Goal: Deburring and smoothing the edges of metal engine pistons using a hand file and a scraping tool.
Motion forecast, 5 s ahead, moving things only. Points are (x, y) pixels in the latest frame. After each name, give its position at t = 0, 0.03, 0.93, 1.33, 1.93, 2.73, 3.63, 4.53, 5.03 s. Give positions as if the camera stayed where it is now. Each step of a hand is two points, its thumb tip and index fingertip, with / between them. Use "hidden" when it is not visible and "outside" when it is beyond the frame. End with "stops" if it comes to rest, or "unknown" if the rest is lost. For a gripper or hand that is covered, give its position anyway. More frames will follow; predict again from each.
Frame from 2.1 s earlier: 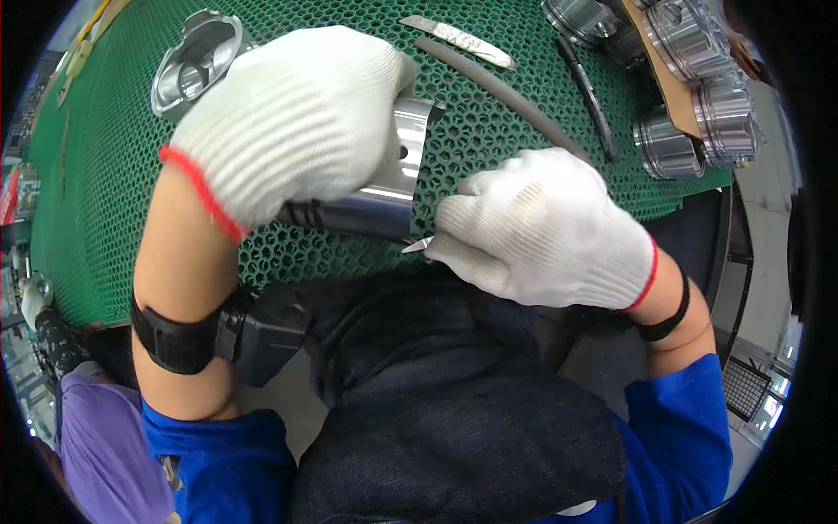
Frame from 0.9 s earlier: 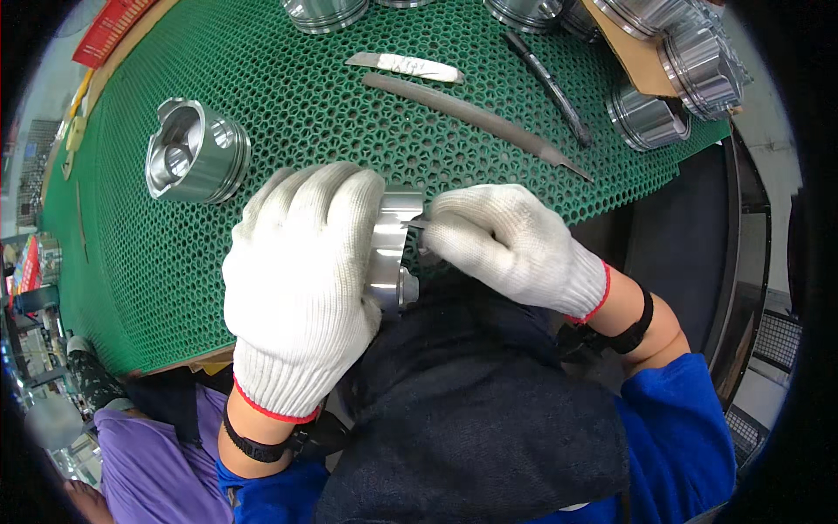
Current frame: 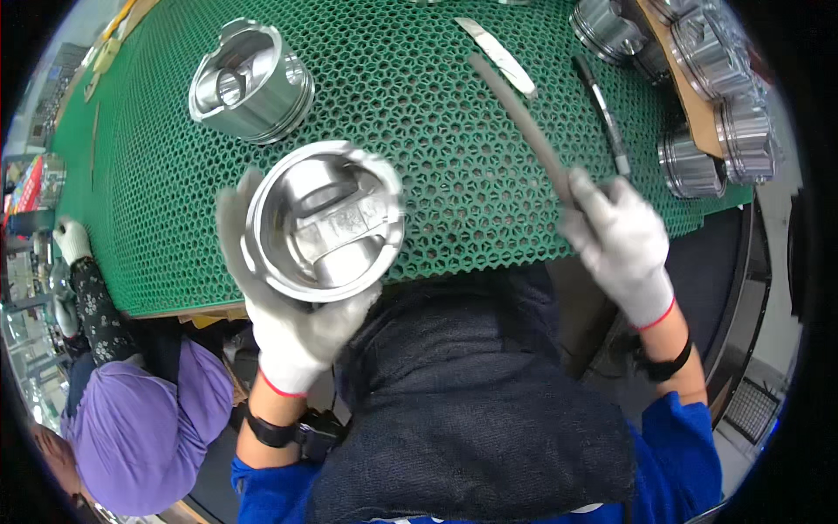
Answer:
silver metal piston: (325, 220) (325, 226) (336, 224) (335, 221) (347, 216) (363, 208) (363, 208) hidden hidden
silver metal piston: (251, 83) (251, 83) (251, 83) (251, 83) (251, 83) (251, 83) (251, 83) (321, 253) (257, 215)
long gray hand file: (532, 134) (532, 144) (441, 205) (389, 214) (476, 275) (504, 96) (474, 99) (475, 94) (479, 92)
thin pointed metal scraper: hidden hidden (585, 334) (545, 317) (655, 314) hidden (543, 184) hidden hidden
left hand: (345, 276)/(231, 189) (385, 296)/(216, 184) (362, 254)/(296, 185) (376, 260)/(303, 171) (300, 233)/(253, 168) (319, 331)/(304, 237) (186, 126)/(146, 65) (330, 309)/(298, 272) (248, 317)/(223, 233)
right hand: (568, 223)/(573, 176) (567, 237)/(573, 188) (579, 275)/(535, 232) (505, 281)/(452, 222) (612, 345)/(560, 293) (562, 173)/(544, 113) (542, 173)/(527, 124) (545, 159)/(530, 116) (559, 170)/(541, 123)

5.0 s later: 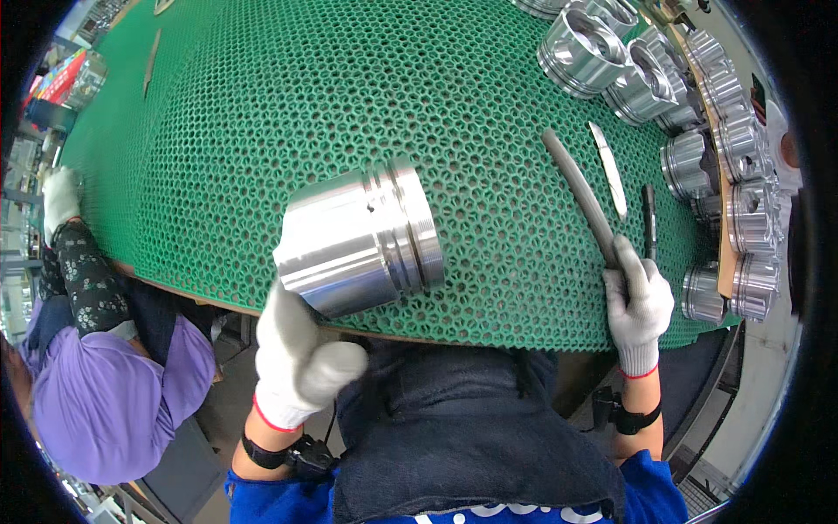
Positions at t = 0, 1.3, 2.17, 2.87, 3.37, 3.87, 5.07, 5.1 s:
silver metal piston: (360, 238) (385, 250) (392, 262) (397, 242) (413, 226) (408, 259) (472, 234) (471, 235)
long gray hand file: (585, 196) (611, 232) stops
thin pointed metal scraper: hidden hidden hidden hidden (464, 219) (596, 318) (520, 315) (518, 315)
left hand: (362, 362)/(310, 242) (398, 341)/(415, 294) (413, 333)/(417, 321) (416, 349)/(415, 302) (413, 263)/(409, 250) (306, 292)/(301, 233) (484, 195)/(515, 164) (482, 194)/(513, 163)
right hand: (610, 275)/(616, 236) (614, 283)/(622, 246) (485, 302)/(473, 281) (611, 332)/(558, 297) (505, 259)/(495, 235) (607, 278)/(569, 269) (532, 321)/(554, 317) (531, 323)/(554, 320)

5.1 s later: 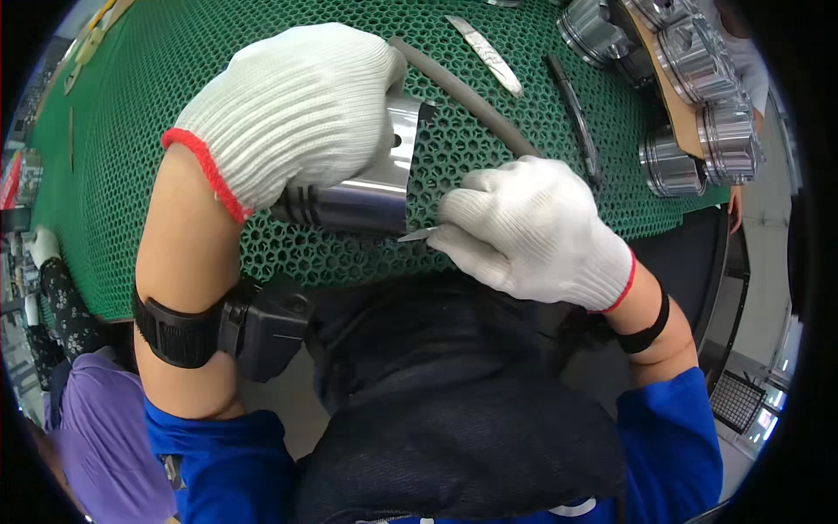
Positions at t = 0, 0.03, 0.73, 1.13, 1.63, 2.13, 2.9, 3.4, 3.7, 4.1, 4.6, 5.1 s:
silver metal piston: (360, 170) (361, 171) (345, 188) (420, 232) (394, 180) (118, 98) (118, 98) (118, 98) (118, 98) hidden hidden hidden
silver metal piston: hidden hidden outside outside outside outside outside (344, 30) (281, 241) (331, 264) (277, 220) (252, 285)
thin pointed metal scraper: (420, 234) (421, 235) (456, 222) (478, 214) (456, 249) (537, 163) (517, 184) (525, 184) (516, 124) (500, 57) hidden hidden
blade with white taped handle: (487, 55) (487, 55) (487, 55) (487, 55) (487, 55) (487, 55) (487, 55) (487, 55) (487, 55) (487, 55) (493, 50) (423, 225)
left hand: (337, 124)/(368, 84) (335, 124)/(366, 83) (290, 213)/(252, 150) (414, 227)/(456, 153) (395, 136)/(421, 93) (292, 326)/(252, 237) (223, 21)/outside (304, 39)/(320, 1) (292, 281)/(258, 242) (320, 302)/(308, 273) (184, 269)/(231, 198) (140, 400)/(213, 221)
right hand: (432, 236)/(469, 228) (434, 239)/(472, 231) (517, 277)/(498, 300) (492, 231)/(488, 252) (476, 250)/(497, 245) (544, 170)/(547, 162) (521, 193)/(537, 180) (524, 192)/(539, 178) (542, 164)/(547, 150) (506, 72)/(503, 40) (513, 83)/(513, 52) (466, 231)/(436, 188)

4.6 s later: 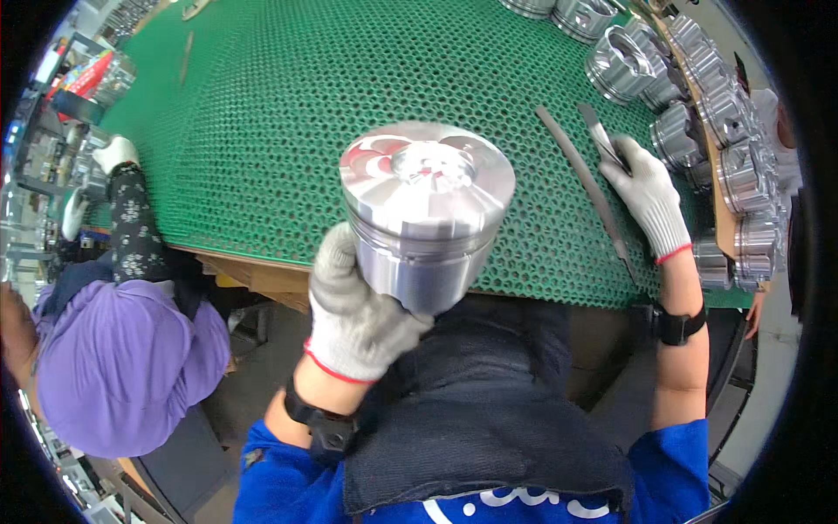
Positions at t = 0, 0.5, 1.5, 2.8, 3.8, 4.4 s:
silver metal piston: (426, 214) (417, 254) (406, 194) (444, 233) (493, 229) (487, 229)
thin pointed metal scraper: hidden hidden hidden (598, 294) (558, 295) (595, 299)
blade with white taped handle: (598, 136) (548, 252) (574, 148) (523, 108) stops
left hand: (341, 220)/(403, 179) (288, 317)/(394, 190) (420, 273)/(425, 201) (442, 293)/(424, 280) (514, 290)/(529, 268) (491, 215)/(510, 166)
right hand: (605, 167)/(609, 141) (568, 266)/(568, 227) (605, 198)/(609, 160) (604, 255)/(562, 246) (569, 284)/(537, 286) (606, 300)/(581, 311)

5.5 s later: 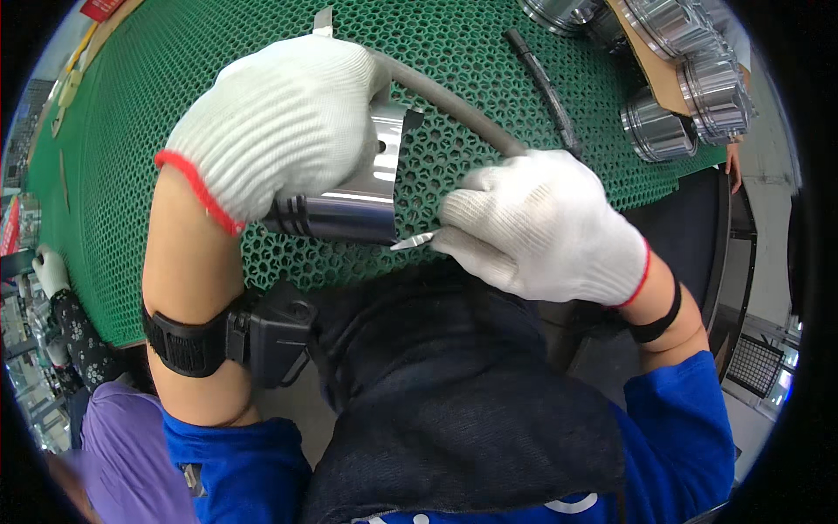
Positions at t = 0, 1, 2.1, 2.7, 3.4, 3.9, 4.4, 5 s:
silver metal piston: (347, 181) (379, 228) (271, 209) (283, 221) (290, 220) (227, 186) (103, 77) (103, 77)
silver metal piston: outside outside outside outside outside outside outside (305, 122)
long gray hand file: (452, 103) (452, 103) (441, 98) (486, 191) (470, 73) (466, 85) (489, 70) (490, 79)
thin pointed metal scraper: (416, 241) (502, 199) (481, 132) (504, 129) (533, 127) (521, 181) (535, 192) (565, 183)
left hand: (326, 135)/(352, 92) (357, 205)/(367, 125) (263, 212)/(208, 177) (321, 293)/(274, 261) (335, 379)/(248, 259) (230, 258)/(212, 204) outside (252, 123)/(237, 84)
right hand: (445, 241)/(477, 227) (504, 221)/(487, 260) (492, 149)/(493, 106) (556, 288)/(538, 219) (538, 136)/(523, 83) (531, 161)/(519, 122) (535, 160)/(527, 124) (547, 146)/(546, 120)

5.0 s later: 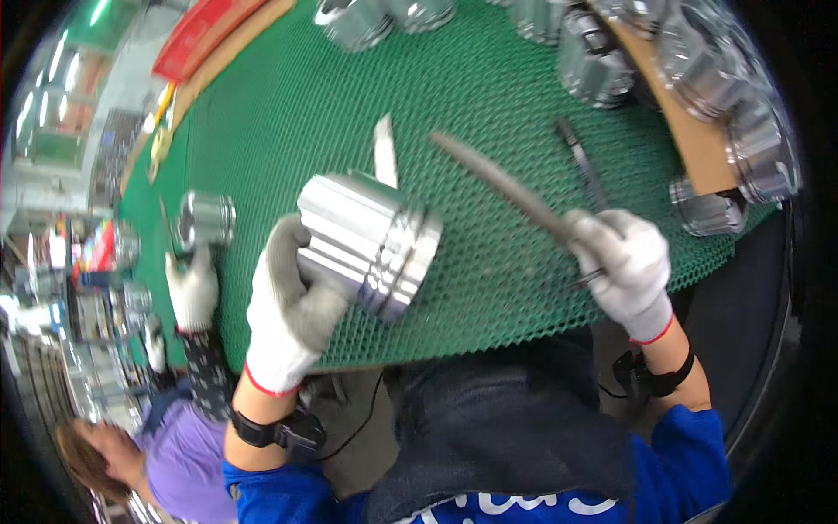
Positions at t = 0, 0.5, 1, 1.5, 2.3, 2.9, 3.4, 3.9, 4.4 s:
silver metal piston: (368, 245) (397, 334) (350, 371) (333, 374) (359, 390) (360, 377) (304, 370) (329, 303) (351, 304)
long gray hand file: (515, 193) (492, 181) (488, 199) stops
thin pointed metal scraper: (589, 278) (561, 252) (494, 222) (418, 192) (491, 353) (487, 373) (473, 346) (460, 320) (384, 287)
blade with white taped handle: (385, 152) (385, 152) (385, 152) (387, 183) (460, 343) (461, 359) (470, 149) stops
left hand: (327, 251)/(310, 223) (388, 372)/(374, 347) (323, 372)/(303, 354) (298, 381)/(278, 357) (244, 384)/(276, 357) (310, 380)/(322, 351) (251, 394)/(270, 352) (360, 364)/(328, 330) (328, 304)/(317, 295)
right hand: (577, 240)/(574, 218) (559, 236)/(542, 210) (456, 256)/(433, 225) (411, 211)/(402, 190) (508, 318)/(453, 320) (511, 327)/(443, 328) (518, 271)/(485, 237) (483, 331)/(444, 303) (434, 289)/(394, 277)

